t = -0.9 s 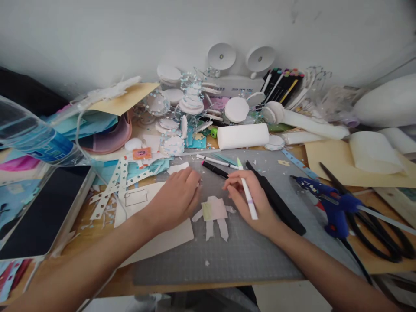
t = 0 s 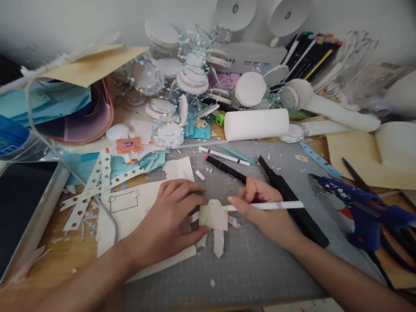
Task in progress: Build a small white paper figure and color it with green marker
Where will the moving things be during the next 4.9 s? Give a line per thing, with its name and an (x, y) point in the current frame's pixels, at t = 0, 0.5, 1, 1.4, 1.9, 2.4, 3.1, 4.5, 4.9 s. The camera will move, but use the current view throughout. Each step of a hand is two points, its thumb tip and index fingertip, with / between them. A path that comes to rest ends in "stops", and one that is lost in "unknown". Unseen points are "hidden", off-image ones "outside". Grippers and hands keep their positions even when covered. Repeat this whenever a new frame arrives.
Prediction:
white marker with green tip: (263, 206) (257, 209) (258, 212) (256, 210) (262, 207) (259, 208) (258, 209) (262, 212) (257, 214)
right hand: (231, 198)/(252, 207) (227, 202)/(248, 211) (226, 204)/(247, 210) (226, 202)/(246, 208) (232, 196)/(253, 205) (230, 199)/(252, 207) (229, 201)/(250, 209) (230, 206)/(252, 213) (228, 208)/(249, 214)

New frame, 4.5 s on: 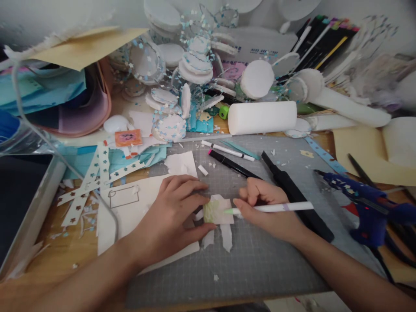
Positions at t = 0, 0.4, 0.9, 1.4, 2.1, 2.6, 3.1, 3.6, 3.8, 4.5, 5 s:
white marker with green tip: (268, 208) (263, 210) (263, 212) (267, 213) (284, 206) (253, 186) (230, 192) (240, 215) (243, 216) (250, 203) (282, 196)
small white and green paper figure: (218, 212) (218, 212) (218, 212) (218, 212) (218, 212) (217, 215) (217, 215) (217, 216) (218, 215) (215, 229) (215, 219)
small white marker cap: (203, 171) (203, 171) (203, 171) (203, 171) (203, 171) (203, 171) (200, 183) (189, 184) stops
left hand: (213, 222)/(212, 206) (212, 221)/(212, 206) (212, 222)/(210, 205) (212, 222)/(210, 205) (212, 224)/(211, 205) (173, 174)/(170, 169) (195, 197)/(193, 186) (186, 189)/(194, 181) (195, 199)/(201, 182) (210, 220)/(200, 236) (215, 219)/(210, 238)
right hand: (235, 202)/(258, 209) (232, 204)/(254, 211) (231, 206)/(253, 211) (234, 209)/(255, 214) (246, 197)/(271, 207) (231, 182)/(222, 181) (211, 192)/(208, 195) (226, 231)/(225, 209) (229, 228)/(223, 215) (225, 224)/(228, 202) (266, 195)/(257, 174)

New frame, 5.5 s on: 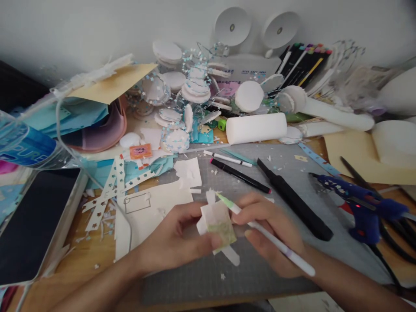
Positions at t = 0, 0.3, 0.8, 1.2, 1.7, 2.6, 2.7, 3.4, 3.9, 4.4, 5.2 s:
white marker with green tip: (265, 233) (259, 236) (285, 227) (275, 237) (278, 234) (287, 234) (287, 223) (276, 240) (292, 242) (291, 242) (279, 248)
small white and green paper figure: (218, 225) (215, 217) (220, 220) (222, 223) (223, 224) (219, 230) (220, 230) (219, 236) (220, 238) (221, 244) (218, 236)
left hand: (225, 241)/(229, 229) (227, 249)/(225, 212) (227, 248)/(223, 199) (228, 250)/(226, 199) (226, 248)/(227, 198) (216, 217)/(220, 200) (216, 216)/(218, 200) (217, 223)/(221, 206) (217, 226)/(222, 207) (217, 233)/(224, 210) (217, 227)/(218, 204)
right hand: (244, 231)/(236, 225) (236, 232)/(233, 224) (262, 219)/(253, 213) (252, 231)/(251, 231) (257, 229)/(257, 233) (266, 226)/(262, 230) (268, 220)/(257, 216) (247, 233)/(242, 233) (252, 232)/(248, 236) (250, 234)/(248, 237) (247, 235)/(242, 237)

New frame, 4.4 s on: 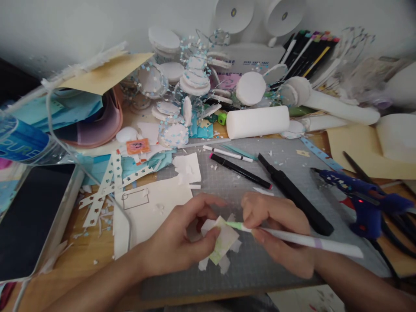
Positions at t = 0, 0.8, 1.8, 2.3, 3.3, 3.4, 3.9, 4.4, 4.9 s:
white marker with green tip: (293, 238) (280, 245) (276, 197) (266, 205) (266, 211) (266, 211) (266, 210) (267, 213) (263, 220)
small white and green paper figure: (221, 240) (218, 232) (215, 221) (216, 216) stops
left hand: (216, 229)/(224, 206) (217, 223)/(218, 200) (222, 237)/(223, 197) (212, 224)/(224, 205) stops
right hand: (251, 230)/(248, 233) (247, 231)/(243, 233) (252, 190)/(254, 188) (236, 202)/(258, 209) (235, 207)/(258, 213) (236, 207)/(258, 214) (235, 208)/(255, 212) (235, 212)/(254, 215) (233, 220)/(250, 222)

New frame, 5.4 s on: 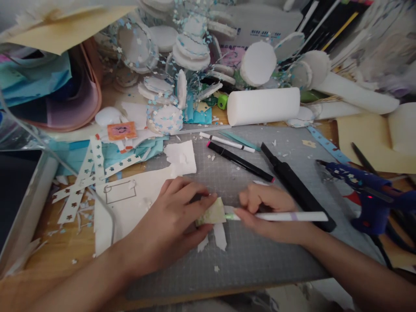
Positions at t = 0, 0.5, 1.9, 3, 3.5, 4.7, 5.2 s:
white marker with green tip: (276, 217) (278, 214) (298, 221) (283, 218) (272, 219) (266, 233) (264, 235)
left hand: (208, 221)/(221, 201) (208, 221)/(221, 200) (207, 232)/(223, 201) (209, 223)/(224, 203) stops
right hand: (234, 211)/(257, 218) (236, 211)/(261, 218) (262, 223)/(275, 225) (245, 219)/(255, 220) (239, 223)/(246, 222) (242, 230)/(242, 241) (240, 230)/(240, 243)

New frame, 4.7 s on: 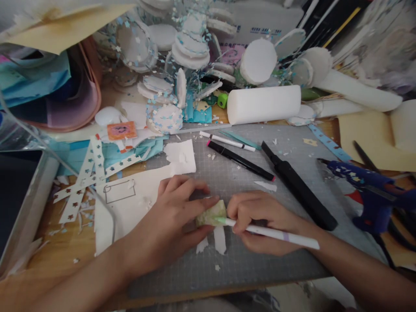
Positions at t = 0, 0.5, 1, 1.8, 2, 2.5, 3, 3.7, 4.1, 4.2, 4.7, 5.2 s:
white marker with green tip: (266, 232) (265, 234) (271, 236) (271, 229) (271, 227) (270, 226) (269, 231) (280, 229) (286, 235) (283, 236) (284, 207) (273, 220)
left hand: (209, 220)/(223, 203) (209, 221)/(222, 203) (209, 222)/(221, 203) (209, 221)/(222, 202) (208, 221)/(222, 202) (210, 221)/(219, 202) (210, 221)/(218, 206) (209, 222)/(218, 204) (210, 222)/(218, 205) (210, 222)/(218, 204) (213, 226)/(223, 199) (219, 222)/(215, 204)
right hand: (242, 229)/(242, 240) (241, 229)/(241, 242) (244, 230)/(245, 242) (243, 221)/(245, 232) (243, 219)/(245, 230) (240, 217)/(242, 228) (240, 222)/(241, 233) (245, 217)/(253, 229) (249, 226)/(256, 236) (249, 229)/(254, 236) (253, 200)/(253, 200) (230, 222)/(240, 204)

